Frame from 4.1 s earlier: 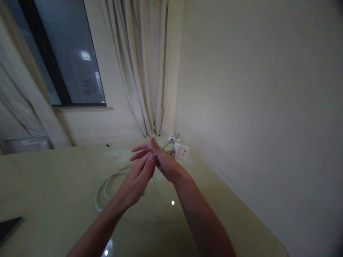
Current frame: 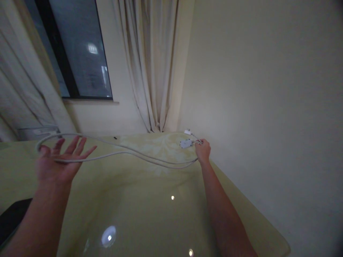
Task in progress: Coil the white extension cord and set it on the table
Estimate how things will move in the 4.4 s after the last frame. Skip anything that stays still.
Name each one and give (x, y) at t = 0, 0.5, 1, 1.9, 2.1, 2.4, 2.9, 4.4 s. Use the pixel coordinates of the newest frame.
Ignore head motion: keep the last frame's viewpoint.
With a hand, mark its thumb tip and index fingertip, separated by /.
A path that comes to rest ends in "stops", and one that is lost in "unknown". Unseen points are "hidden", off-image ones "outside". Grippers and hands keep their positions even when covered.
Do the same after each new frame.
white extension cord: (126, 151) (116, 157) (123, 151) (151, 165) (151, 171) (145, 161) (142, 157) (128, 153)
right hand: (197, 143)/(196, 141) (198, 147)/(201, 147) (194, 134)/(200, 138) (169, 131)/(165, 142) (170, 132)/(162, 143) (173, 126)/(167, 133) (176, 123)/(168, 129) (184, 123)/(178, 127)

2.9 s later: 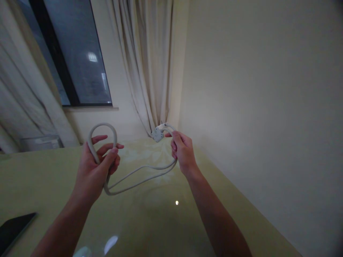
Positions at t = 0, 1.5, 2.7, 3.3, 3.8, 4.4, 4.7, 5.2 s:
white extension cord: (137, 168) (122, 165) (140, 177) (141, 196) (136, 196) (130, 195) (124, 192) (121, 184)
left hand: (122, 149)/(107, 139) (88, 145)/(77, 140) unknown
right hand: (173, 129)/(166, 136) (182, 128)/(176, 133) (157, 136)/(154, 137) (152, 136)/(151, 145) (143, 155)/(143, 158) (156, 148)/(151, 149) (153, 152)/(148, 156) (138, 167)/(125, 165)

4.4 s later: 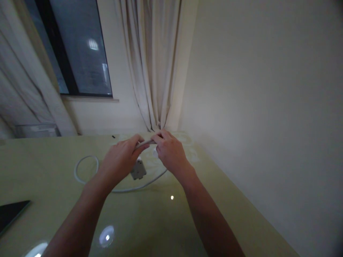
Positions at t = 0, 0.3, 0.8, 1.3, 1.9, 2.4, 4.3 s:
white extension cord: (129, 188) (122, 185) (120, 177) (123, 186) (138, 163) (137, 160) (149, 165)
left hand: (147, 145)/(142, 148) (144, 139)/(143, 146) (131, 134)/(123, 130) (142, 144)/(139, 135) (147, 143)/(145, 132) (148, 141)/(149, 138) (90, 130)/(90, 129)
right hand: (158, 142)/(152, 142) (155, 146)/(149, 150) (139, 160)/(125, 157) (132, 180)/(132, 164) (149, 155)/(142, 154) (146, 152)/(146, 155) (206, 127)/(204, 135)

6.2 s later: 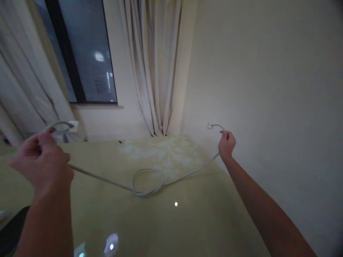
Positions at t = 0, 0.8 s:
white extension cord: (145, 182) (158, 171)
left hand: (55, 132)/(61, 135) (151, 143)/(149, 139)
right hand: (226, 132)/(220, 133) (151, 144)/(157, 132)

